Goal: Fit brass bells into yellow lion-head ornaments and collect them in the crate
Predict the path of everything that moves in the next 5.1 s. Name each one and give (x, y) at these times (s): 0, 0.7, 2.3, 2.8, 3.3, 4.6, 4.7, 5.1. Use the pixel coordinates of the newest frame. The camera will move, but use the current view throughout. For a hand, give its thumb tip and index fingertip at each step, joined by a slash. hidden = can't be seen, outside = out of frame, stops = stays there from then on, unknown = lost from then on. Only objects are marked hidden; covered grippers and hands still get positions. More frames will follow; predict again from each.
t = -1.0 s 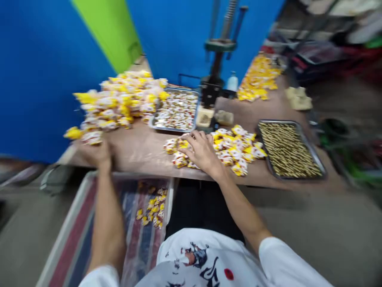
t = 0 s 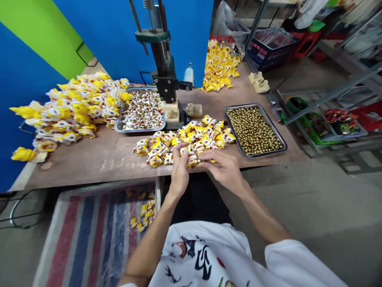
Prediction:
yellow lion-head ornament: (190, 157) (150, 172) hidden hidden hidden hidden hidden hidden
yellow lion-head ornament: (27, 155) (27, 155) (19, 164) (92, 159) (146, 170) (129, 182) (121, 191) (117, 147)
brass bell: hidden hidden hidden (224, 143) (175, 162) hidden hidden hidden
left hand: (185, 150)/(189, 146) (171, 167)/(175, 158) (42, 158)/(11, 161) (88, 156)/(99, 147) (160, 153)/(162, 147) (174, 163)/(177, 154) (165, 169)/(170, 162) (101, 161)/(103, 157)
right hand: (201, 164)/(199, 162) (185, 175)/(176, 173) unknown

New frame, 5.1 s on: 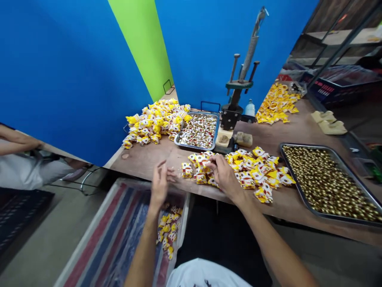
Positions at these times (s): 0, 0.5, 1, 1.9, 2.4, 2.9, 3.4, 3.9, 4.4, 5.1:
yellow lion-head ornament: (128, 143) (134, 153) (141, 162) (238, 192) (223, 191) (227, 191) (239, 180) hidden hidden hidden
yellow lion-head ornament: hidden hidden hidden (169, 144) (169, 144) (169, 144) (169, 144) (160, 141) (177, 152) (225, 182)
left hand: (168, 164)/(166, 161) (136, 144)/(127, 138) (142, 160)/(146, 162) (242, 190)/(233, 177) unknown
right hand: (209, 164)/(207, 163) (203, 157)/(208, 160) (317, 177)/(317, 180) (293, 194)/(288, 189) (234, 202)/(230, 194) (239, 204)/(237, 195) (247, 183)/(242, 176) (264, 170)/(262, 165) (327, 186)/(328, 188) (243, 190)/(238, 179)

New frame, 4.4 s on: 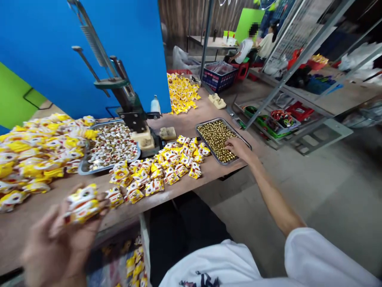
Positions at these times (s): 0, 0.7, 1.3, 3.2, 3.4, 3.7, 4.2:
yellow lion-head ornament: (68, 195) (135, 198) (129, 197) hidden hidden hidden hidden
yellow lion-head ornament: hidden hidden hidden (20, 228) (41, 214) (103, 204) (136, 203)
brass bell: hidden hidden hidden hidden hidden (198, 159) (146, 199)
right hand: (223, 146)/(224, 147) (160, 190)/(149, 185) (154, 194)/(138, 193) (218, 152)/(221, 152) (218, 154)/(223, 154) (198, 163)/(198, 157) (150, 201)/(143, 203)

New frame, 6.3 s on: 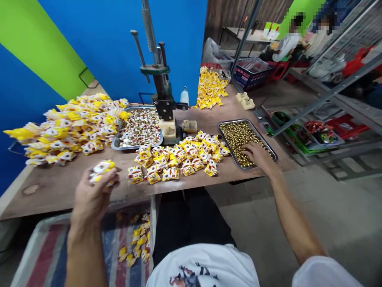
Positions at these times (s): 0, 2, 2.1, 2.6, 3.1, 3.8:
yellow lion-head ornament: (103, 171) (180, 169) (180, 169) hidden hidden hidden
yellow lion-head ornament: (93, 147) (93, 147) (93, 147) (92, 150) (79, 180) (184, 185)
left hand: (119, 169)/(109, 163) (160, 169)/(165, 161) (127, 155)/(126, 152) (110, 150)/(100, 150) (77, 177)/(82, 172) (182, 172)/(185, 169)
right hand: (244, 150)/(242, 149) (201, 172)/(194, 166) (212, 151)/(207, 148) (217, 143)/(213, 139) (241, 149)/(239, 146) (208, 185)/(202, 181)

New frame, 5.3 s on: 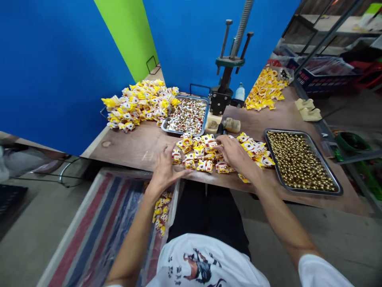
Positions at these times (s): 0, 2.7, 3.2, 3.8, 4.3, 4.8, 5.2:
bunch of lion-head ornaments: (192, 155) (111, 202) (150, 211) (148, 206) (148, 206) hidden hidden
bunch of lion-head ornaments: hidden (227, 157) (227, 157) (227, 157) (227, 157) (223, 157) (219, 158)
left hand: (192, 170)/(177, 143) (97, 221)/(93, 196) (140, 205)/(143, 195) (119, 194)/(112, 195) (219, 179)/(216, 147) (217, 172)/(220, 143) (212, 174)/(215, 146)
right hand: (216, 146)/(213, 144) (109, 214)/(85, 203) (132, 208)/(134, 204) (120, 203)/(118, 196) (248, 186)/(263, 162) (227, 170)/(243, 152) (221, 172)/(227, 157)

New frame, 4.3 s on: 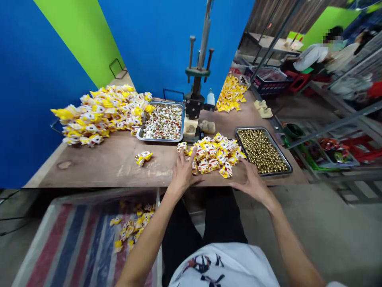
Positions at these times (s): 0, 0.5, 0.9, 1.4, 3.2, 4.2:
bunch of lion-head ornaments: (207, 158) (205, 158) (201, 159) (197, 168) (123, 213) hidden
bunch of lion-head ornaments: hidden hidden (223, 148) (223, 148) (223, 148) (204, 154)
left hand: (204, 179)/(197, 149) (201, 173)/(200, 146) (196, 176)/(196, 149) (194, 186)/(191, 155) unknown
right hand: (229, 180)/(238, 157) (209, 170)/(221, 150) (205, 172)/(208, 157) (203, 167)/(200, 161) (147, 222)/(141, 200) (217, 169)/(216, 145)

